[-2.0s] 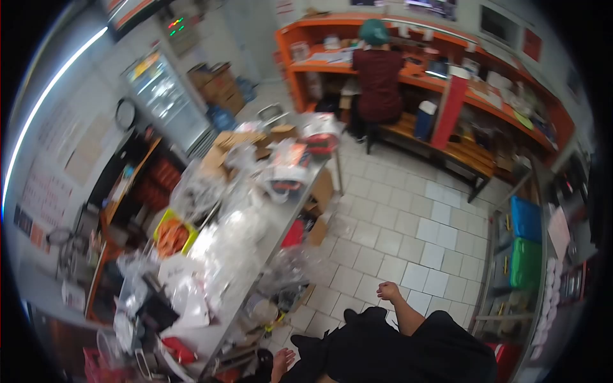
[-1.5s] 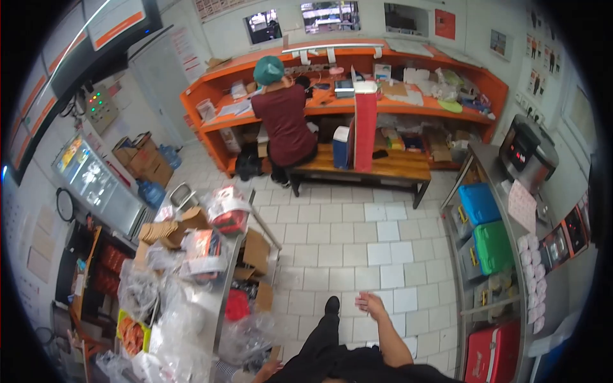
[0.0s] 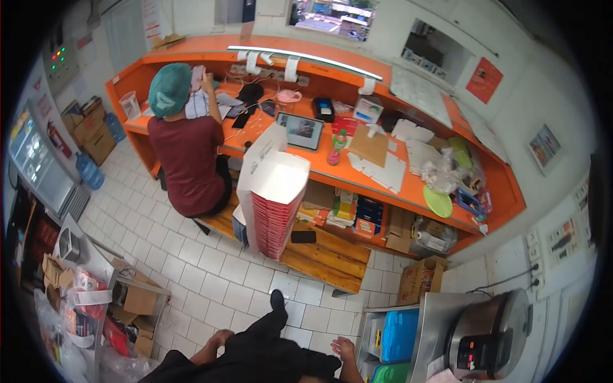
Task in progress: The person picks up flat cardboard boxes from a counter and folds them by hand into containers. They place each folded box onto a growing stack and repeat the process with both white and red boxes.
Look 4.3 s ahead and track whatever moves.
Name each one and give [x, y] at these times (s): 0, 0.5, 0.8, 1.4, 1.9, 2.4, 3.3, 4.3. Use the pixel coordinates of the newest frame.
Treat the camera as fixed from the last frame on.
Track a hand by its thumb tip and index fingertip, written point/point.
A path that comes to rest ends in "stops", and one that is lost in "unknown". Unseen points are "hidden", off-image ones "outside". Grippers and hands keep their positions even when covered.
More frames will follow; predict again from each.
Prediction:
left hand: [235, 338]/[235, 333] [237, 265]/[239, 265] [229, 278]/[232, 276] [246, 307]/[250, 308] [235, 276]/[238, 276] [280, 274]/[282, 274] [304, 284]/[299, 286] [329, 255]/[323, 256]
right hand: [339, 337]/[338, 335] [332, 270]/[332, 269] [325, 268]/[326, 267] [345, 250]/[343, 248] [379, 262]/[378, 264] [374, 204]/[374, 206] [372, 170]/[372, 164] [381, 182]/[381, 174]

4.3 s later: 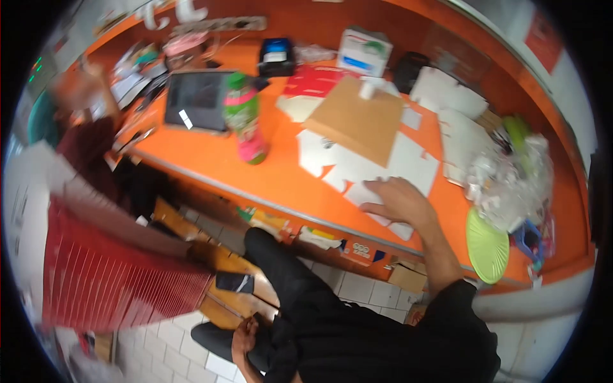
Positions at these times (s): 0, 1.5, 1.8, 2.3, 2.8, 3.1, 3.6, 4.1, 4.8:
bundle of flat white and red box blanks: [374, 177] [402, 196] [312, 251] [298, 271] [251, 324] [240, 303] [231, 306] [259, 264] [285, 261]
left hand: [256, 321]/[251, 316] [279, 316]/[286, 291] [358, 346]/[352, 301] [278, 318]/[284, 306] [248, 374]/[240, 363] [254, 356]/[256, 352] [233, 333]/[213, 337] [267, 287]/[234, 294] [283, 286]/[252, 283]
right hand: [366, 203]/[370, 180] [467, 249]/[471, 211] [352, 322]/[346, 304] [359, 273]/[371, 251] [310, 328]/[305, 327] [278, 296]/[280, 283] [269, 301]/[258, 280] [280, 245]/[285, 234] [298, 243]/[302, 221]

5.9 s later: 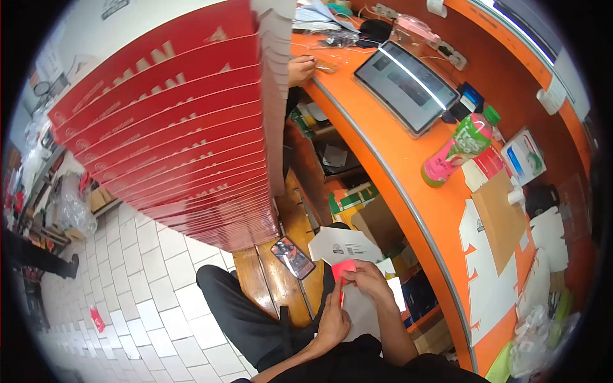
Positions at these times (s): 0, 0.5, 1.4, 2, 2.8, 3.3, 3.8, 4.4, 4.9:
bundle of flat white and red box blanks: [354, 280] [358, 281] [345, 273] [366, 269] [360, 254] [354, 284] [333, 298] [345, 293] [331, 299]
left hand: [340, 310]/[337, 278] [335, 303]/[329, 281] [335, 297]/[324, 276] [358, 294]/[359, 282] [358, 294]/[355, 280] [352, 338]/[360, 323] [289, 324]/[296, 304] [276, 312]/[294, 289] [291, 320]/[304, 305]
right hand: [340, 270]/[340, 268] [382, 300]/[400, 280] [372, 312]/[388, 300] [354, 329]/[371, 305] [373, 305]/[391, 285] [398, 298]/[394, 290] [373, 290]/[370, 284] [401, 290]/[390, 281] [374, 303]/[378, 293]

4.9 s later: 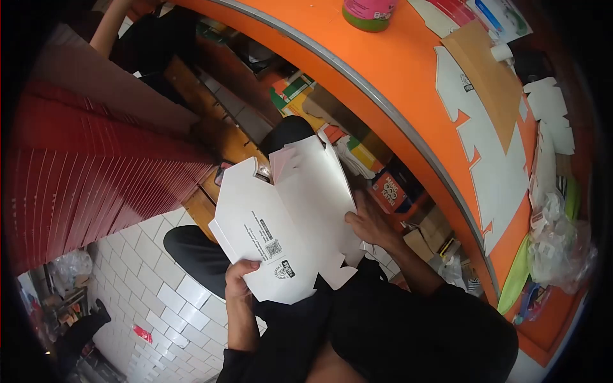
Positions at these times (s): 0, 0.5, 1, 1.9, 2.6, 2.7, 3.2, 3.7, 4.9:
bundle of flat white and red box blanks: [292, 220] [305, 228] [297, 205] [295, 187] [281, 198] [276, 207] [239, 240] [345, 326] [514, 132]
left hand: [251, 266]/[263, 238] [246, 269]/[257, 244] [243, 253]/[256, 234] [234, 227]/[250, 203] [266, 218]/[289, 200] [278, 219]/[299, 199] [271, 236]/[282, 210] [172, 367]/[148, 256] unknown
right hand: [349, 207]/[352, 191] [351, 179]/[342, 181] [372, 193]/[358, 189] [393, 183]/[353, 175] [340, 233]/[335, 213] [335, 246]/[320, 220] [364, 268]/[309, 231] [454, 229]/[445, 203] [491, 175]/[504, 161]

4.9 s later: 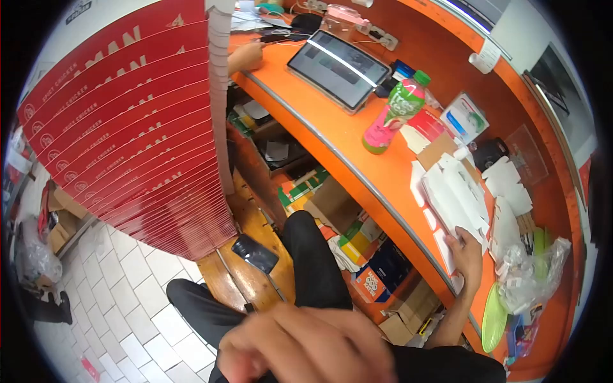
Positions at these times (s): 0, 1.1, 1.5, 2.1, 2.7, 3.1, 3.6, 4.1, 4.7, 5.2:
single red and white cardboard box: hidden [464, 205] [507, 196] [538, 229] outside [155, 378] [148, 353] [148, 319] [175, 341] [173, 355]
left hand: outside [207, 272]/[215, 272] [220, 270]/[224, 270] [262, 273]/[265, 270] outside/[211, 363] outside/[201, 377] outside/[168, 379] outside/[158, 353] outside/[183, 366] [180, 361]/[194, 361]
right hand: [449, 236]/[459, 227] [473, 210]/[471, 217] [518, 219]/[522, 214] [525, 244]/[532, 245] outside outside [196, 353]/[183, 334] [208, 333]/[206, 340] [201, 330]/[188, 294] [197, 354]/[179, 340]

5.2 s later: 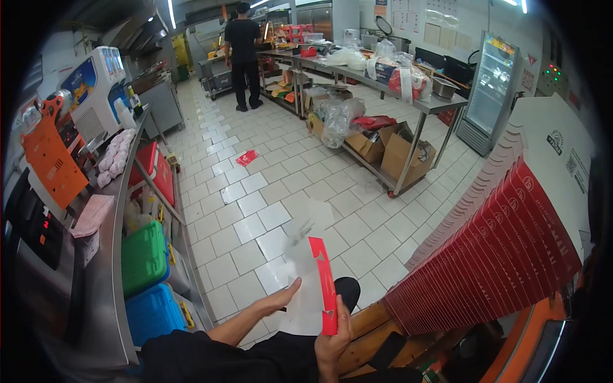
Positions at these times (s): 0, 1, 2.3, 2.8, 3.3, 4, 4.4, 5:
single red and white cardboard box: [308, 278] [287, 264] [304, 301] [299, 329] [306, 315] [314, 299] [313, 300] [302, 285]
left hand: [295, 278]/[286, 286] [288, 275]/[304, 274] [289, 319]/[297, 310] [278, 334]/[288, 322] [275, 316]/[283, 310] [294, 293]/[302, 289] [292, 285]/[299, 284] [279, 282]/[285, 279]
right hand: [328, 310]/[340, 296] [309, 312]/[316, 296] [308, 331]/[306, 312] [308, 342]/[303, 324] [298, 338]/[292, 333] unknown

